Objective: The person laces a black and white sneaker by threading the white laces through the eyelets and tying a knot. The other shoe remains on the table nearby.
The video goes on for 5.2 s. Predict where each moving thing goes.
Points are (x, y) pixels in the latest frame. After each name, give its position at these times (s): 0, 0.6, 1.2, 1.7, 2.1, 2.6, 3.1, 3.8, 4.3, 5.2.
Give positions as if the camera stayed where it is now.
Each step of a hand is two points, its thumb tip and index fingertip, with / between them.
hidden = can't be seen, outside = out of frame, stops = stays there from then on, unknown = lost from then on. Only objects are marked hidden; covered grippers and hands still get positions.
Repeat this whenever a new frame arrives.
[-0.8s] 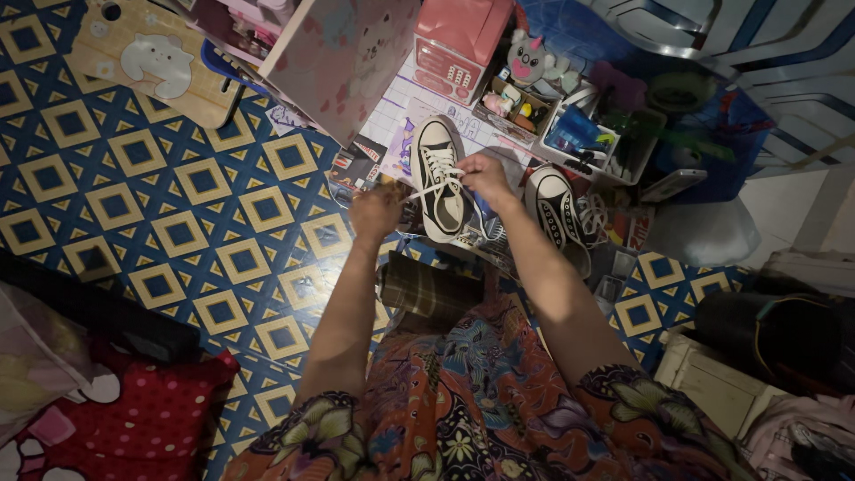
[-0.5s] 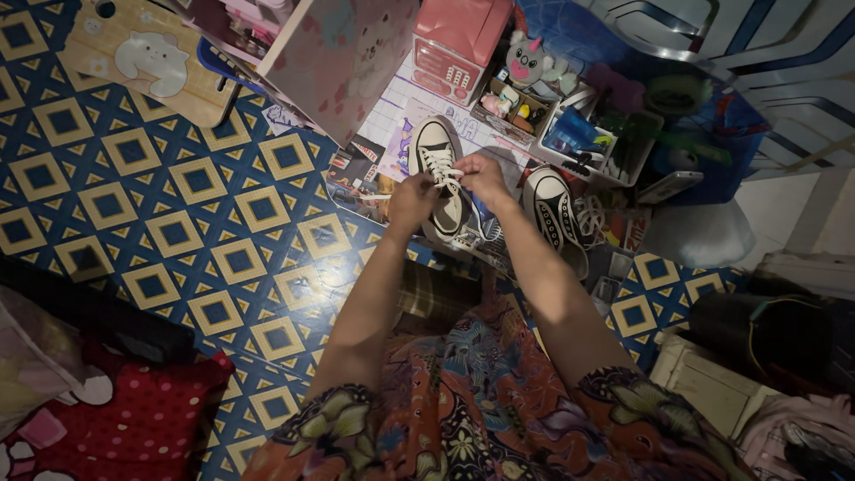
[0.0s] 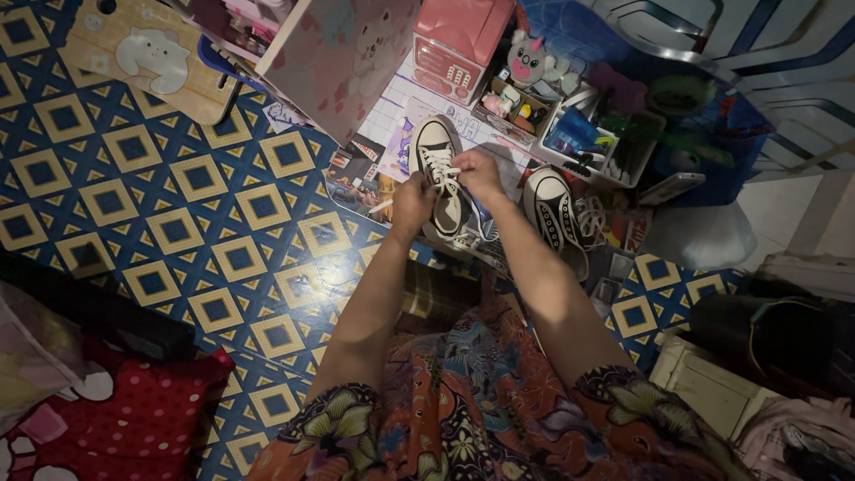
left hand: (433, 188)/(428, 185) (437, 198)/(434, 191) (412, 196)/(417, 191) (397, 201)/(402, 197) (399, 201)/(400, 196) (433, 209)/(422, 195) (439, 206)/(433, 204) (450, 210)/(452, 198) (447, 199)/(447, 193) (448, 199)/(455, 198)
right hand: (459, 178)/(452, 163) (458, 176)/(451, 160) (455, 179)/(445, 166) (461, 187)/(456, 175) (466, 194)/(465, 184) (483, 193)/(480, 183) (507, 195)/(497, 192) (490, 237)/(490, 236) (466, 182)/(471, 174) (457, 186)/(460, 176)

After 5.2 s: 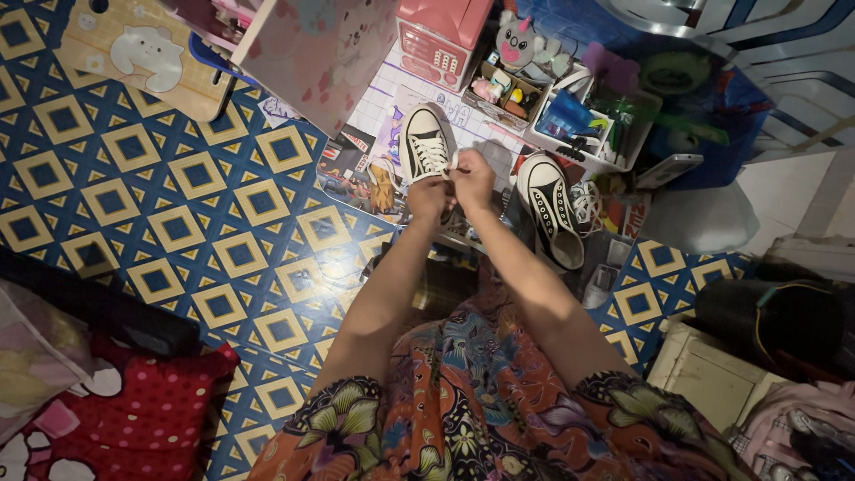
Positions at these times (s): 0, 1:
left hand: (444, 184)/(450, 183) (392, 196)/(390, 203)
right hand: (453, 170)/(455, 160) (479, 165)/(479, 155)

